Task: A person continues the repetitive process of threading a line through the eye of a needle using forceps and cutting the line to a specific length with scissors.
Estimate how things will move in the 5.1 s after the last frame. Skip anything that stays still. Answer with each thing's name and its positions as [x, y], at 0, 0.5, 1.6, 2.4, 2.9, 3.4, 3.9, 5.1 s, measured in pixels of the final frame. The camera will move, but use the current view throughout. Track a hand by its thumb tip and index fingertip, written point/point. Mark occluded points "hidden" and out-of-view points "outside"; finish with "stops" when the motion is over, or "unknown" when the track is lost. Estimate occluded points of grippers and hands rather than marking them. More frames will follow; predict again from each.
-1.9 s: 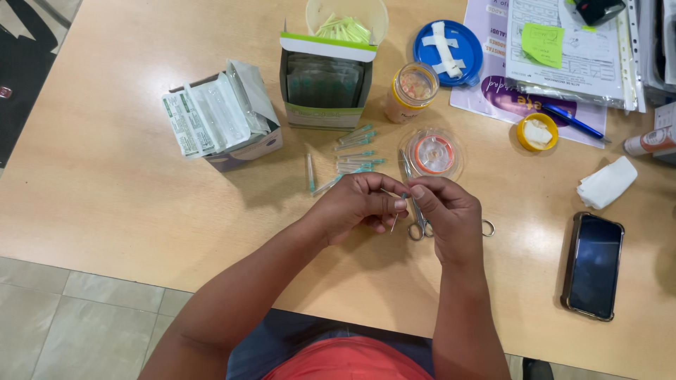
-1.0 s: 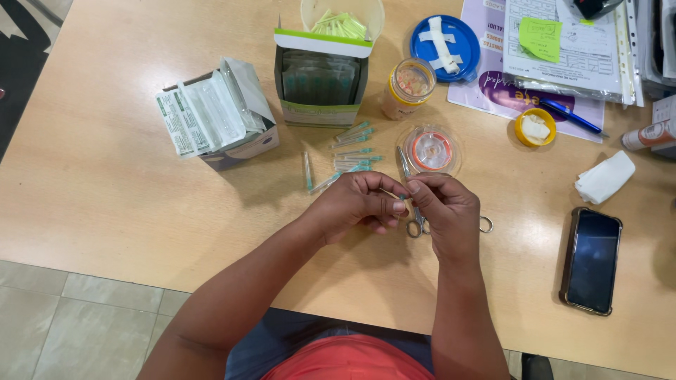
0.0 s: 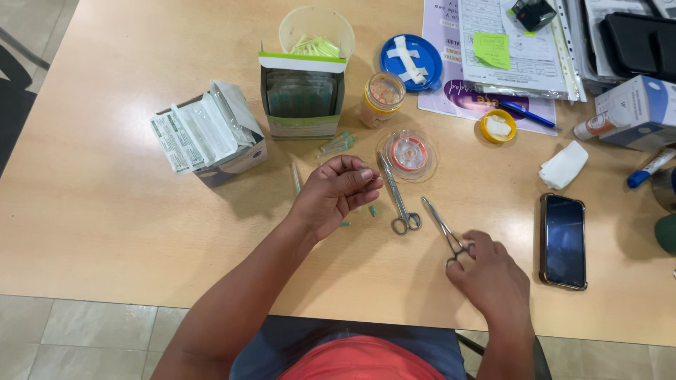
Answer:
steel ring-handled forceps: [446, 231] [482, 239] [380, 223] [388, 221] [385, 226] [387, 227] stops
small needle with thin line: [376, 174] [376, 173] [380, 176] [386, 181] [383, 183] stops
left hand: [369, 175]/[359, 169] [368, 173]/[358, 169] [372, 175]/[363, 173] [381, 183]/[387, 178] [380, 183]/[381, 187] [382, 184]/[384, 188] [374, 184]/[380, 186] [381, 185]/[385, 189]
right hand: [457, 264]/[465, 240] [467, 268]/[487, 261] [363, 260]/[374, 255] [373, 252]/[379, 250] [370, 258]/[380, 257] [372, 256]/[380, 258] [382, 261]/[379, 262] [375, 264]/[391, 249]

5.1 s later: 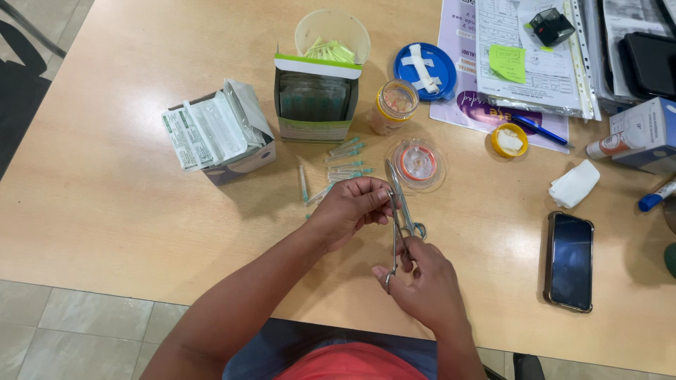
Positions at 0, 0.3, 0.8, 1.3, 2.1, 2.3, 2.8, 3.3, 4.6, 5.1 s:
steel ring-handled forceps: [396, 237] [392, 275] [390, 248] stops
small needle with thin line: [390, 194] [382, 180] [392, 191] [390, 189] [381, 174] [394, 188] [385, 179] [375, 177] [383, 186] [380, 195]
left hand: [388, 193]/[392, 197] [378, 182]/[384, 184] [387, 192]/[392, 193] [385, 190]/[388, 191] [371, 173]/[372, 172] [384, 188]/[384, 186] [376, 179]/[377, 177] [376, 178]/[375, 175] [375, 175]/[377, 166] [374, 192]/[371, 194]
right hand: [377, 272]/[394, 259] [411, 305]/[410, 277] [412, 240]/[410, 235] [395, 188]/[395, 186] [437, 194]/[443, 191] [405, 191]/[409, 188] [498, 172]/[496, 175] [408, 187]/[412, 186] [396, 188]/[395, 186] [385, 194]/[385, 190]

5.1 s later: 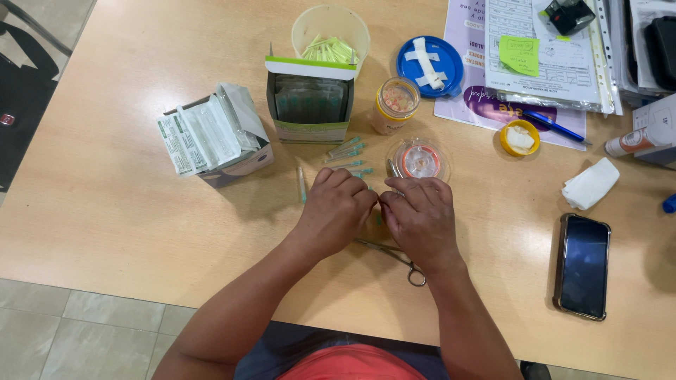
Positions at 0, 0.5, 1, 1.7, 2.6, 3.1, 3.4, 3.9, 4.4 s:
small needle with thin line: [378, 199] [381, 192] [391, 204] [396, 211] [398, 214] [397, 214] [398, 214] [398, 215] [386, 197]
left hand: [373, 197]/[369, 199] [374, 186]/[372, 185] [389, 207]/[384, 205] [393, 214]/[391, 212] [390, 219]/[391, 213] [389, 219]/[390, 212] [390, 219]/[391, 213] [392, 219]/[392, 213] [380, 197]/[380, 195]
right hand: [384, 198]/[384, 195] [397, 206]/[396, 206] [408, 193]/[399, 186] [399, 204]/[399, 205] [406, 196]/[399, 193] [400, 199]/[394, 196] [402, 197]/[395, 194] [408, 194]/[398, 189] [416, 273]/[411, 242]

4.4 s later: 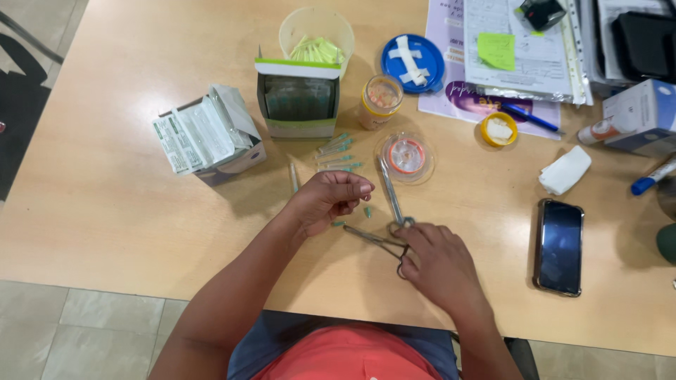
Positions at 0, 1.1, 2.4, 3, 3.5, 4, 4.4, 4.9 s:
steel ring-handled forceps: [383, 243] [396, 260] [384, 229] [387, 232] [388, 239] [389, 243] [389, 241] [394, 239]
small needle with thin line: [373, 189] [365, 186] [376, 209] [380, 212] [375, 211] [379, 222] stops
left hand: [368, 189]/[367, 188] [360, 186]/[360, 187] [375, 207]/[374, 203] [376, 213]/[376, 213] [369, 212]/[371, 212] [377, 224]/[378, 221] stops
right hand: [404, 259]/[399, 231] [416, 269]/[413, 259] [419, 260]/[373, 269] [396, 273]/[388, 284] [427, 270]/[377, 285] [429, 275]/[377, 291] [421, 272]/[390, 293] [438, 269]/[387, 289]

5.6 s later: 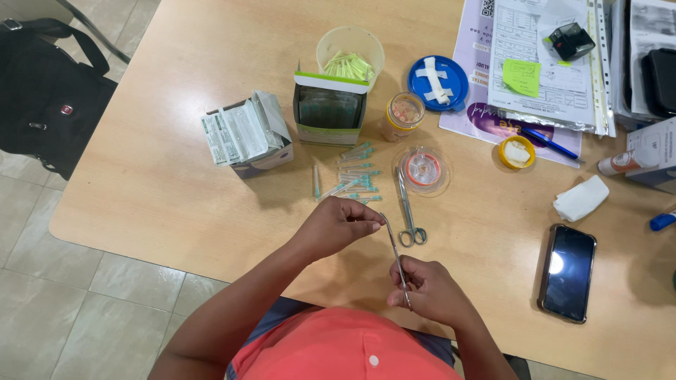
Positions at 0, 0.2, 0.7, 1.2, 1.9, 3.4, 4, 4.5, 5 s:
steel ring-handled forceps: [398, 260] [399, 260] [398, 260] [397, 259] [396, 260] [383, 275] stops
small needle with thin line: [382, 218] [384, 219] [384, 220] [384, 220] [383, 221] [378, 222] [386, 232] [379, 228] [390, 229]
left hand: [379, 226]/[382, 226] [380, 225]/[384, 223] [381, 225]/[385, 225] [379, 226]/[383, 226] [380, 227]/[382, 229] [378, 230]/[380, 224] [382, 243]/[386, 236] [369, 227]/[373, 214] [382, 239]/[390, 225]
right hand: [391, 301]/[401, 288] [389, 301]/[403, 290] [388, 300]/[402, 292] [380, 297]/[398, 295] [379, 299]/[399, 291] [386, 221]/[383, 226] [388, 223]/[389, 226] [381, 230]/[386, 234] [392, 220]/[392, 222]

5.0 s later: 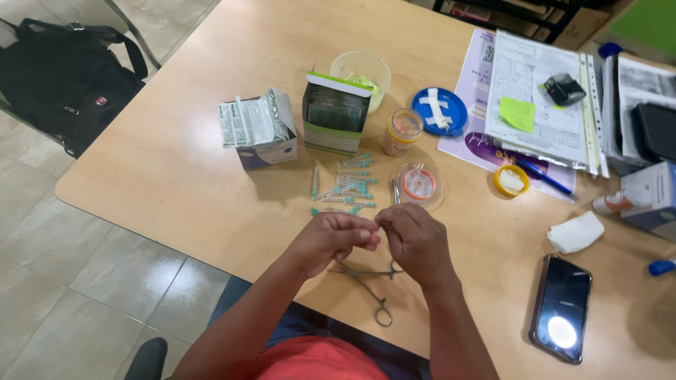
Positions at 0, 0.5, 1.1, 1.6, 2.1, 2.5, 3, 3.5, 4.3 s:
small needle with thin line: [377, 226] [385, 231] [381, 215] [383, 225] [370, 210] [386, 231] [385, 230] [372, 220] [366, 222]
left hand: [368, 236]/[378, 225] [374, 245]/[383, 236] [370, 220]/[377, 208] [371, 235]/[381, 224] [364, 207]/[366, 192] [379, 239]/[387, 229] [377, 239]/[385, 230] [365, 224]/[374, 216] [364, 229]/[374, 219]

